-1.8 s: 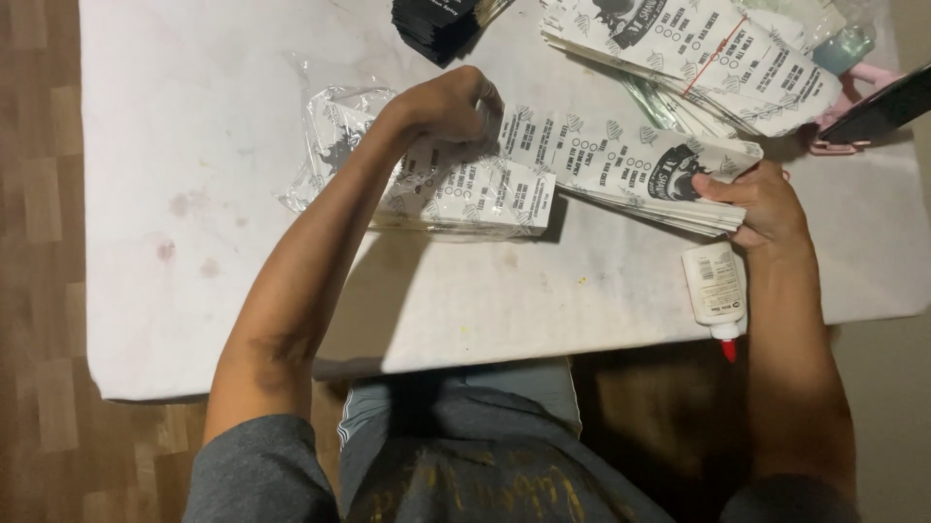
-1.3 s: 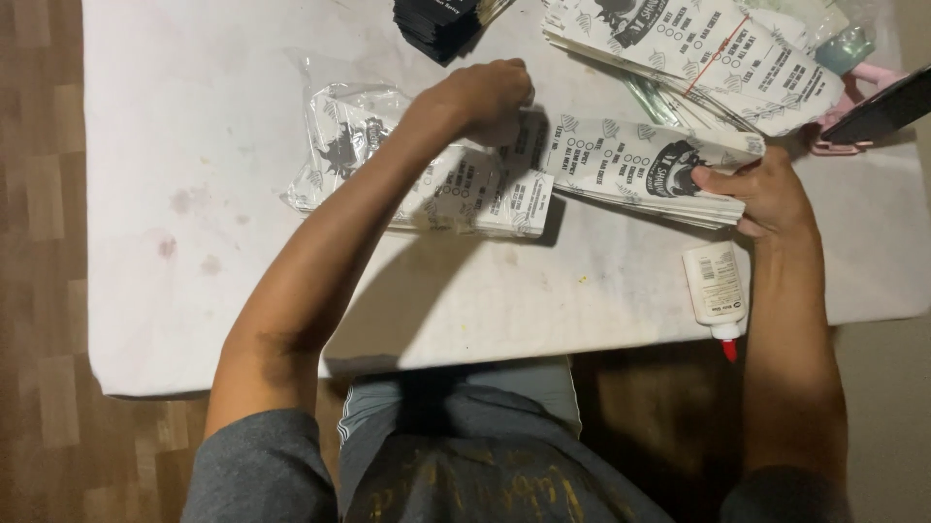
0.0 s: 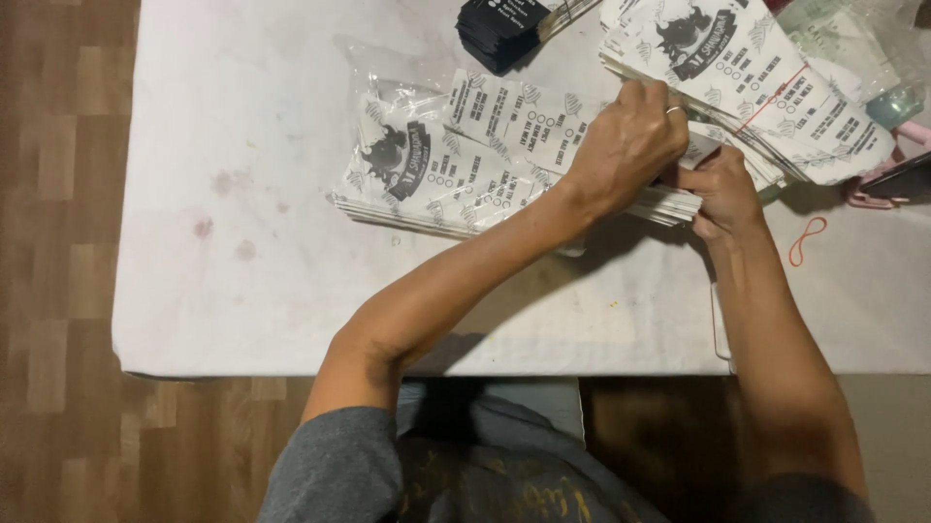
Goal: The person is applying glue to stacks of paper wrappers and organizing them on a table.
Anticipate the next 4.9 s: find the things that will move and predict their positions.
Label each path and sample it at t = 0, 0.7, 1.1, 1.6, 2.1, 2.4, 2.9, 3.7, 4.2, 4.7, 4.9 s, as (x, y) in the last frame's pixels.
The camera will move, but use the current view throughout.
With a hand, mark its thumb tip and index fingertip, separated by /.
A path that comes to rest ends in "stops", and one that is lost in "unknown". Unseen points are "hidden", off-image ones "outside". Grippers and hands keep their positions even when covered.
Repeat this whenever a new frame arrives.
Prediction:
stack of printed paper wrappers: (560, 138) (528, 134) (519, 132) (501, 135) (462, 128) (477, 130) (496, 132) (588, 202) (573, 249) (496, 202) (489, 195)
clear plastic bag of wrappers: (458, 160) (464, 170) (476, 165) (474, 170) (472, 170) (472, 172) (482, 169) (600, 240) (591, 272) (644, 286) (647, 269)
left hand: (658, 112)/(654, 113) (655, 115)/(661, 109) (627, 108)/(628, 102) (650, 121)/(662, 100) (583, 89)/(568, 56) (576, 149)/(529, 71) (565, 142)/(554, 99) (545, 205)/(501, 186) (525, 247)/(490, 220) (636, 232)/(657, 240) (650, 273)/(660, 227)
right hand: (666, 177)/(677, 168) (625, 167)/(641, 162) (618, 163)/(631, 154) (589, 156)/(598, 141) (573, 145)/(577, 129) (568, 129)/(567, 132) (590, 132)/(597, 105) (756, 272)/(706, 167) (655, 313)/(696, 206) (648, 357)/(918, 220) (631, 350)/(816, 192)

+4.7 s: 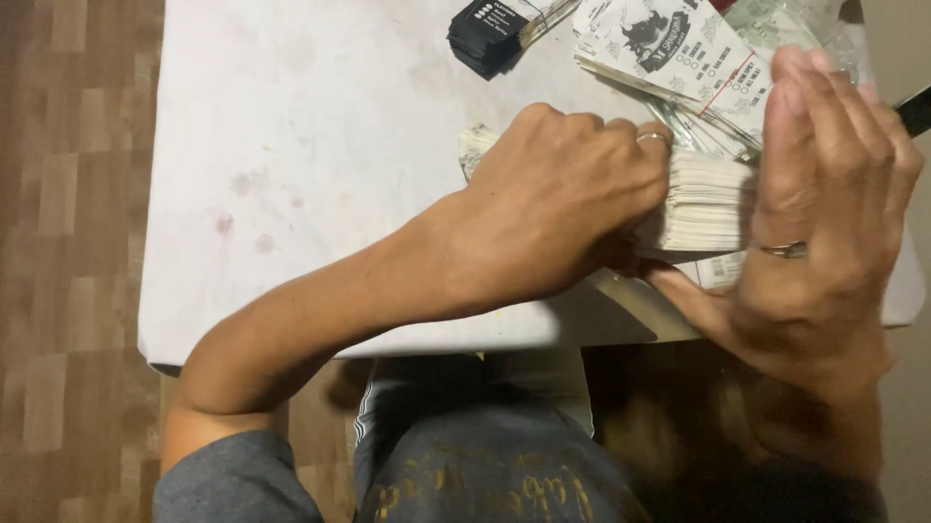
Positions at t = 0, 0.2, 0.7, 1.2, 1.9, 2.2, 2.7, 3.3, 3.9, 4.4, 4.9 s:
stack of printed paper wrappers: (480, 151) (474, 152) (493, 126) (689, 109) (559, 169) (553, 159) (616, 146) (614, 158) (612, 167) (621, 174) (629, 171)
clear plastic bag of wrappers: (611, 211) (614, 203) (599, 218) (630, 133) (551, 198) (543, 178) (537, 184) (552, 189) (552, 189) (539, 189) (542, 181)
left hand: (602, 174)/(620, 179) (620, 215)/(622, 170) (645, 167)/(645, 149) unknown
right hand: (619, 268)/(794, 96) (607, 273)/(734, 108) (642, 234)/(752, 110) (687, 240)/(730, 171) (603, 247)/(668, 197) (588, 245)/(629, 200) (698, 202)/(753, 134) (723, 202)/(730, 177) (677, 204)/(678, 184) (603, 85)/(633, 93) (618, 81)/(655, 88)

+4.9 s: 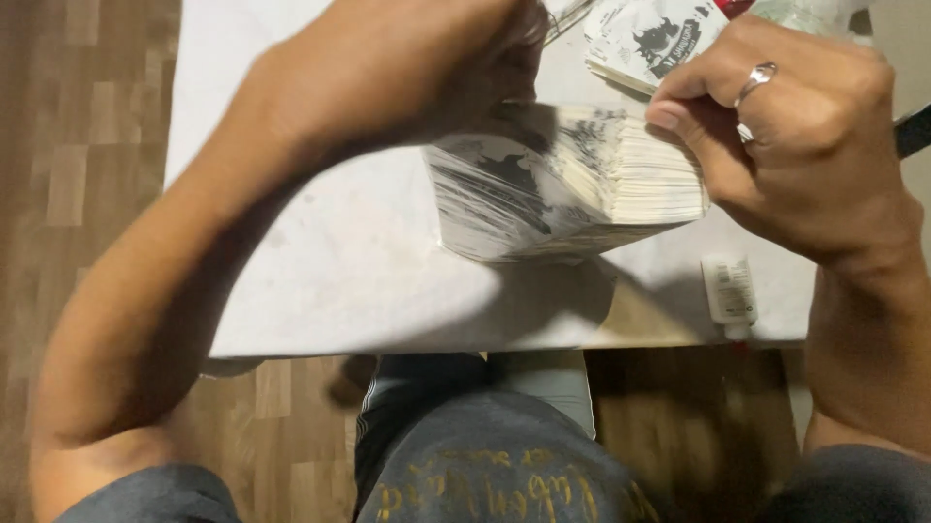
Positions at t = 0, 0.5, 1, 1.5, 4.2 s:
stack of printed paper wrappers: (647, 182) (647, 192) (636, 195) (626, 200) (462, 125)
clear plastic bag of wrappers: (560, 189) (559, 194) (561, 195) (542, 193) (430, 126)
left hand: (513, 111)/(488, 78) (571, 105)/(553, 97) (506, 128)/(467, 154) (441, 157)/(415, 154) (392, 114)/(386, 95)
right hand: (639, 93)/(676, 101) (621, 100)/(642, 102) (606, 100)/(612, 92) (555, 95)/(573, 90) outside

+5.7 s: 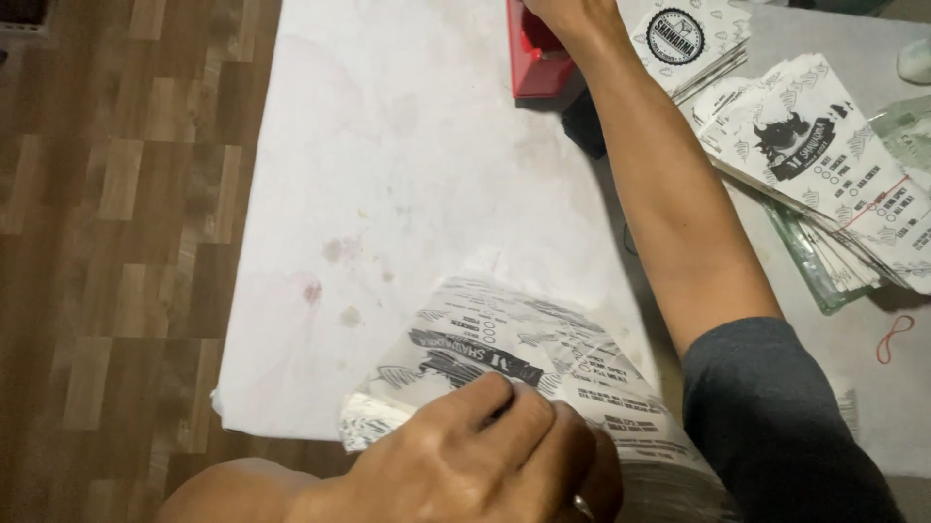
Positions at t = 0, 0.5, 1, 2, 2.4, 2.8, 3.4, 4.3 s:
stack of printed paper wrappers: (604, 385) (580, 382) (613, 432) (780, 446) (782, 439) (782, 457) (787, 500) (909, 444)
clear plastic bag of wrappers: (516, 363) (488, 358) (556, 384) (740, 460) (713, 445) (706, 461) (704, 485) (881, 441)
red tape dispenser: (540, 52) (595, 74) (701, 116) outside outside stops
left hand: (595, 424)/(538, 472) (593, 445)/(553, 456) (552, 459)/(572, 395) (725, 457)/(737, 414) (657, 420)/(717, 374) (686, 436)/(684, 399) (696, 436)/(712, 367) (762, 417)/(922, 367)

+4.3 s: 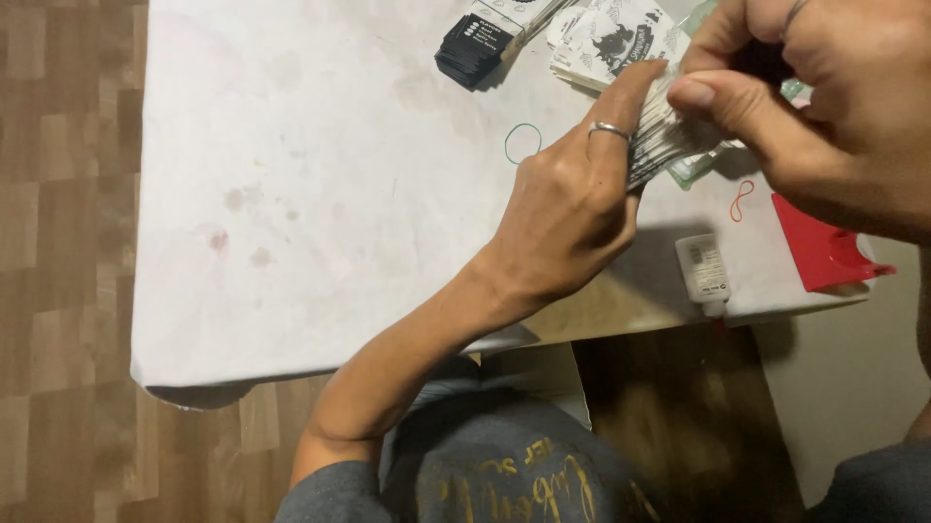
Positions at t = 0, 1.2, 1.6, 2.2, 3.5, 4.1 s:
stack of printed paper wrappers: (662, 138) (663, 308) (700, 251) (713, 168) (730, 178) (575, 190)
clear plastic bag of wrappers: (647, 145) (607, 323) (668, 271) (643, 196) (666, 189) (547, 235)
left hand: (595, 190)/(648, 71) (589, 106)/(605, 69) (574, 322)/(604, 278) (646, 141)/(651, 137) (655, 154)/(688, 142) (514, 166)/(485, 149)
right hand: (674, 72)/(699, 105) (697, 238)/(716, 240) (749, 147)/(783, 199) (779, 122)/(791, 144) (784, 153)/(812, 134) (616, 178)/(608, 176)

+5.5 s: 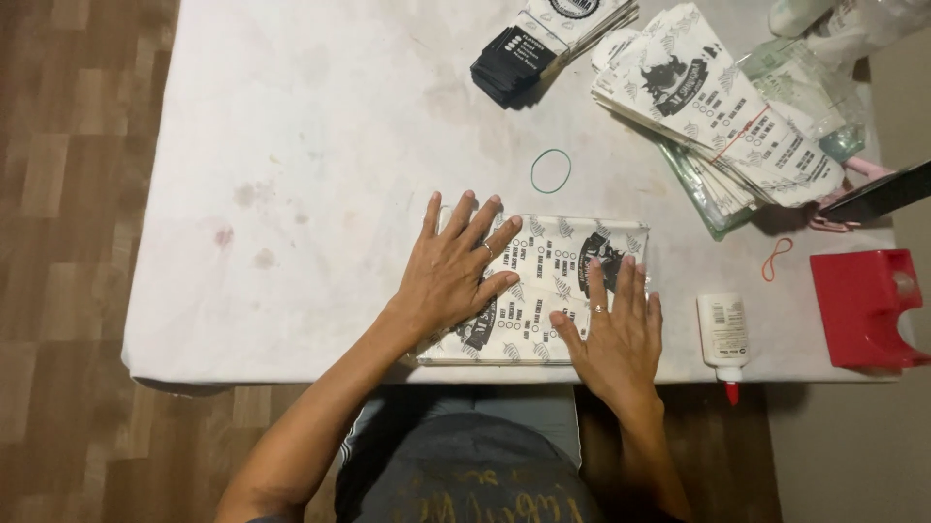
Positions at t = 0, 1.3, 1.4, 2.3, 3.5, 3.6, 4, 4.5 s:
stack of printed paper wrappers: (541, 254) (546, 251) (542, 251) (551, 260) (695, 261) (691, 254) (694, 265) (698, 249)
clear plastic bag of wrappers: (531, 288) (538, 287) (533, 285) (540, 293) (614, 281) (612, 273) (614, 283) (607, 281)
left hand: (523, 275)/(520, 221) (471, 239)/(433, 185) (470, 244)/(446, 194) (493, 260)/(493, 208) (614, 260)/(633, 223) (616, 276)/(622, 212) (621, 265)/(639, 258) (612, 275)/(622, 220)
right hand: (552, 314)/(594, 262) (561, 278)/(611, 224) (572, 276)/(639, 222) (606, 318)/(655, 288) (703, 319)/(856, 248) (716, 323)/(833, 229) (691, 318)/(861, 193) (639, 319)/(683, 251)

